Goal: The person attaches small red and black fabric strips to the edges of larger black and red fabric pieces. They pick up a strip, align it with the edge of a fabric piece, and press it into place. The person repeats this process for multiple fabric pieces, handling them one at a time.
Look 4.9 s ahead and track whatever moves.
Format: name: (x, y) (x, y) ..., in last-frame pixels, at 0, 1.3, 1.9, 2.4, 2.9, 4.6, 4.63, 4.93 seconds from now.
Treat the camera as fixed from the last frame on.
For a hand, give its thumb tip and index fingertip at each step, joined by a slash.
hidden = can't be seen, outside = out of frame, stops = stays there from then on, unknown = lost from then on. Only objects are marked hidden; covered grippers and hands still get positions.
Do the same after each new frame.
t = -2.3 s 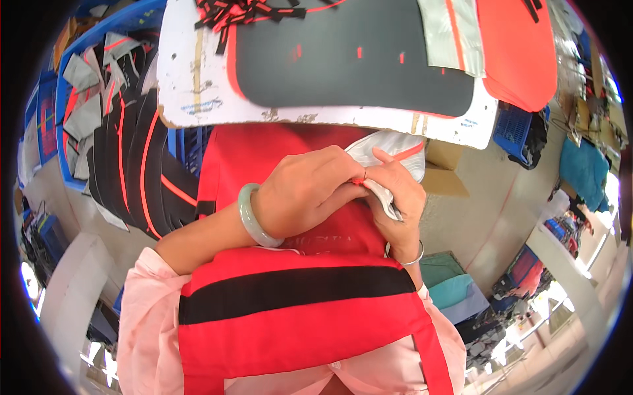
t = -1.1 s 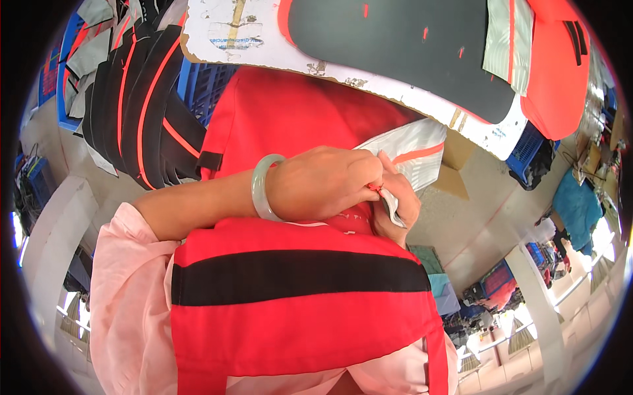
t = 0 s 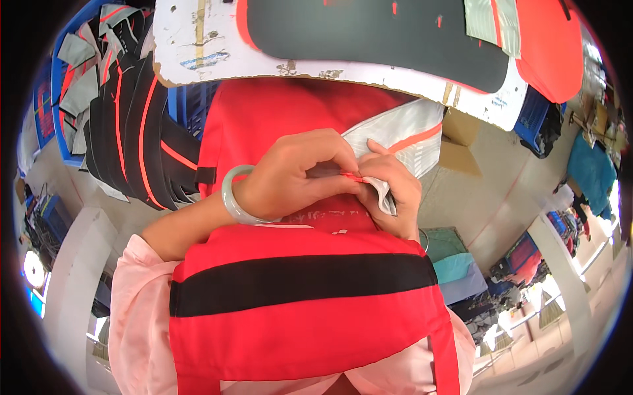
black and silver fabric panel with red zipper: (401, 143) (421, 136) (424, 128) (419, 123) (413, 122) (430, 129) stops
red zipper slider with black pull tab: (351, 178) (336, 136) (351, 137) (355, 128) (370, 140) (419, 168) stops
left hand: (347, 190)/(350, 173) (333, 140)/(333, 128) (337, 150)/(357, 123) (342, 140)/(372, 112) (348, 142)/(389, 119) (408, 174)/(422, 159) stops
right hand: (352, 186)/(357, 172) (346, 151)/(355, 150) (357, 145)/(367, 140) (377, 140)/(376, 131) (374, 158)/(372, 142) (404, 166)/(406, 150) stops

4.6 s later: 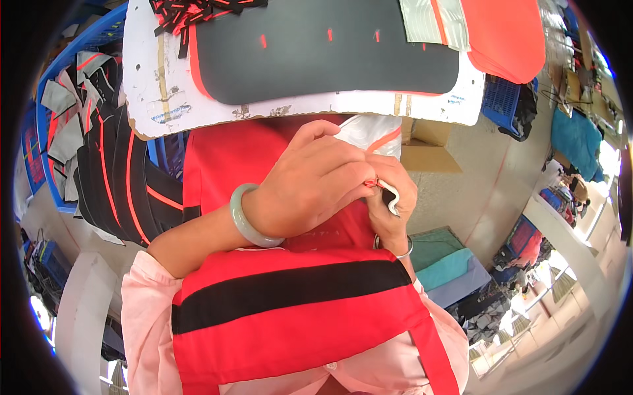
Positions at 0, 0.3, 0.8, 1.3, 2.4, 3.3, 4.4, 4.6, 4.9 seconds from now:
black and silver fabric panel with red zipper: (378, 143) (379, 140) (377, 142) (377, 144) (386, 108) (401, 117) (211, 111) (73, 180) hidden
red zipper slider with black pull tab: (371, 184) (370, 183) (359, 181) (350, 182) (363, 122) (395, 126) hidden hidden hidden
left hand: (364, 190)/(371, 175) (364, 193)/(369, 178) (352, 191)/(358, 176) (343, 193)/(348, 181) (352, 110)/(355, 105) (386, 109)/(382, 102) (71, 182)/(82, 106) (100, 202)/(91, 146) (48, 279)/(36, 256)
right hand: (364, 182)/(360, 168) (362, 184)/(362, 171) (348, 181)/(351, 170) (347, 187)/(345, 176) (349, 149)/(372, 141) (395, 156)/(425, 160) (331, 153)/(328, 128) (204, 173)/(203, 149) (195, 185)/(178, 159)

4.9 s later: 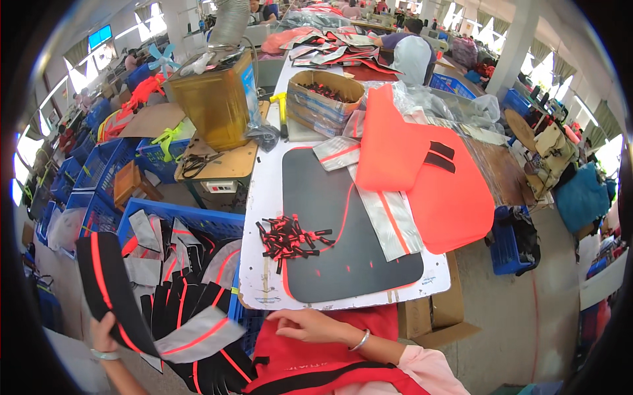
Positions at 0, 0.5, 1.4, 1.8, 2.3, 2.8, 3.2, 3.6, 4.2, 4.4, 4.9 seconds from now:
black and silver fabric panel with red zipper: (133, 321) (197, 328) (204, 332) stops
black and silver fabric panel with red zipper: (338, 153) (338, 153) (338, 153) (338, 153) (338, 153) (338, 153) (338, 153) (338, 153) (341, 153) (336, 116) (384, 121)
bright red fabric piece: (391, 146) (391, 146) (391, 146) (391, 146) (386, 153) (401, 139) (398, 157) stops
left hand: (111, 315)/(108, 295) (171, 323)/(163, 314) (179, 334)/(160, 325) (162, 341)/(149, 343) (157, 318)/(141, 308) (260, 318)/(258, 304) (282, 311)/(284, 301) (312, 303)/(315, 295) (314, 299)/(317, 294) stops
right hand: (281, 332)/(272, 320) (326, 303)/(324, 296) (380, 240)/(387, 228) (394, 236)/(407, 224) (371, 199)/(380, 175) (424, 162)/(425, 150) (380, 222)/(389, 206) (382, 216)/(385, 212) (335, 174)/(336, 169) (348, 111)/(344, 106) (498, 90)/(491, 70)

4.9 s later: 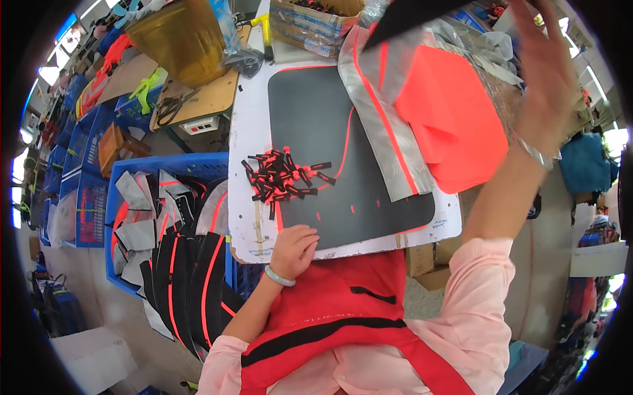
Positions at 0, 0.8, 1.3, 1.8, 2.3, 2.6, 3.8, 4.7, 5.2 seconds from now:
black and silver fabric panel with red zipper: (401, 35) (393, 264) (398, 268) (393, 264) (388, 270) (380, 267) (363, 241) (347, 258) (350, 261)
left hand: (314, 243)/(317, 238) (380, 258)/(385, 230) (388, 267)/(394, 261) (380, 268)/(383, 264) (373, 302)/(369, 299) (353, 266)/(355, 268) (316, 176)/(313, 170) (329, 254)/(335, 247) (335, 258)/(339, 245)
right hand: (554, 32)/(542, 7) (413, 237)/(418, 220) (405, 268)/(406, 261) (399, 272)/(402, 267) (386, 301)/(390, 296) (379, 265)/(373, 252) (360, 247)/(357, 237) (346, 262)/(343, 253) (346, 262)/(344, 254)

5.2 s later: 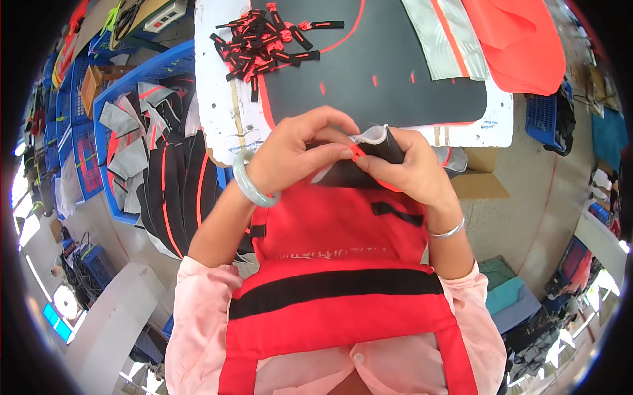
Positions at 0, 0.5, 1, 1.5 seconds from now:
black and silver fabric panel with red zipper: (368, 163) (406, 174) (408, 179) (425, 177)
red zipper slider with black pull tab: (354, 151) (367, 166) (380, 168) (416, 198)
left hand: (344, 154)/(351, 134) (355, 170)/(373, 156) (362, 171)/(387, 152) (401, 209)/(420, 189)
right hand: (361, 161)/(359, 148) (385, 176)/(386, 165) (388, 178)/(403, 171) (415, 197)/(417, 180)

